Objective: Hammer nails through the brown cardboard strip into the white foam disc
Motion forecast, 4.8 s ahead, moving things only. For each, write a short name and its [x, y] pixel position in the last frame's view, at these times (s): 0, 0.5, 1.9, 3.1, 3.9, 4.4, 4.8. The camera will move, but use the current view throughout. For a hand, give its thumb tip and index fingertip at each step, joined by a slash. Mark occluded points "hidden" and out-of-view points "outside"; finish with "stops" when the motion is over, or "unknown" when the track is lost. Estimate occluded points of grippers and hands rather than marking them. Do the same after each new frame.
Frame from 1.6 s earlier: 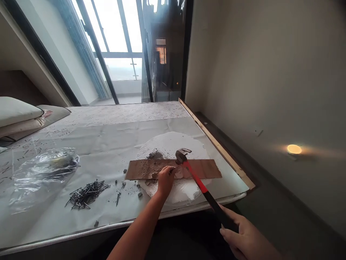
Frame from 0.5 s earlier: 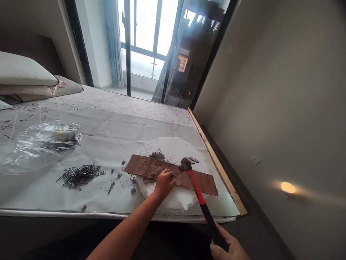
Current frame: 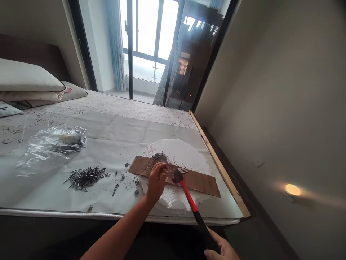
claw hammer with red and black handle: [194, 208] [205, 202] [197, 202] [206, 205] [206, 202] stops
small dark nail: hidden [114, 189] [175, 177] hidden hidden hidden hidden
small dark nail: hidden hidden hidden [115, 189] [172, 172] [179, 172] [179, 173]
left hand: [163, 172]/[167, 167] [113, 190]/[117, 187] [175, 179]/[176, 182] [113, 193]/[114, 193] [172, 174]/[173, 174] [179, 174]/[180, 174] [179, 174]/[180, 175]
right hand: [205, 248]/[195, 229] [213, 236]/[208, 221] [212, 241]/[202, 218] [213, 240]/[208, 229] [215, 238]/[208, 220] [218, 236]/[208, 218] [219, 238]/[209, 217]

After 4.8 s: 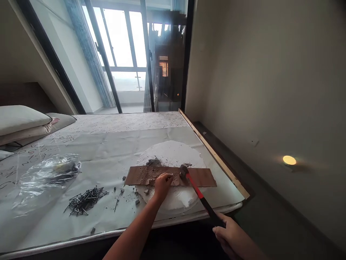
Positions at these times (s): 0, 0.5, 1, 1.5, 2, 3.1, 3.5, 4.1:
claw hammer with red and black handle: [201, 196] [195, 198] [197, 191] [194, 196] [193, 199] [194, 196] [193, 197] [199, 201]
left hand: [173, 177]/[174, 177] [173, 179]/[175, 180] [172, 180]/[175, 180] [172, 179]/[175, 181] [172, 179]/[175, 180] [168, 181]/[172, 179] [149, 179]/[153, 175] [114, 210]/[116, 209]
right hand: [214, 230]/[207, 211] [211, 233]/[206, 211] [208, 230]/[206, 210] [204, 233]/[199, 214] [206, 235]/[199, 212] [206, 233]/[202, 212] [203, 234]/[197, 213] [209, 236]/[203, 224]

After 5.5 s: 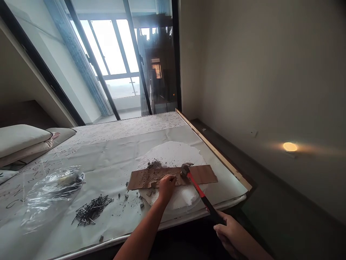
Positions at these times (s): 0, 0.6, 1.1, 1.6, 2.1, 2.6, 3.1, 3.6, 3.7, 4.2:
claw hammer with red and black handle: [202, 194] [201, 192] [198, 193] [193, 198] [198, 195] [196, 199] [198, 176] [188, 164] [188, 164] [186, 166]
small dark nail: [175, 178] [175, 179] [174, 181] [174, 182] [176, 183] [168, 179] hidden hidden hidden hidden
left hand: [175, 178]/[177, 179] [175, 180]/[178, 181] [175, 181]/[178, 181] [175, 182]/[178, 183] [175, 184]/[178, 187] [167, 183]/[170, 179] [178, 196]/[184, 196] [160, 197]/[161, 187] stops
right hand: [214, 227]/[206, 210] [216, 228]/[209, 211] [211, 230]/[209, 210] [209, 235]/[203, 213] [212, 230]/[207, 211] [211, 235]/[201, 216] [211, 200]/[205, 185] [200, 176]/[196, 164] [199, 176]/[196, 165] [188, 178]/[188, 174]

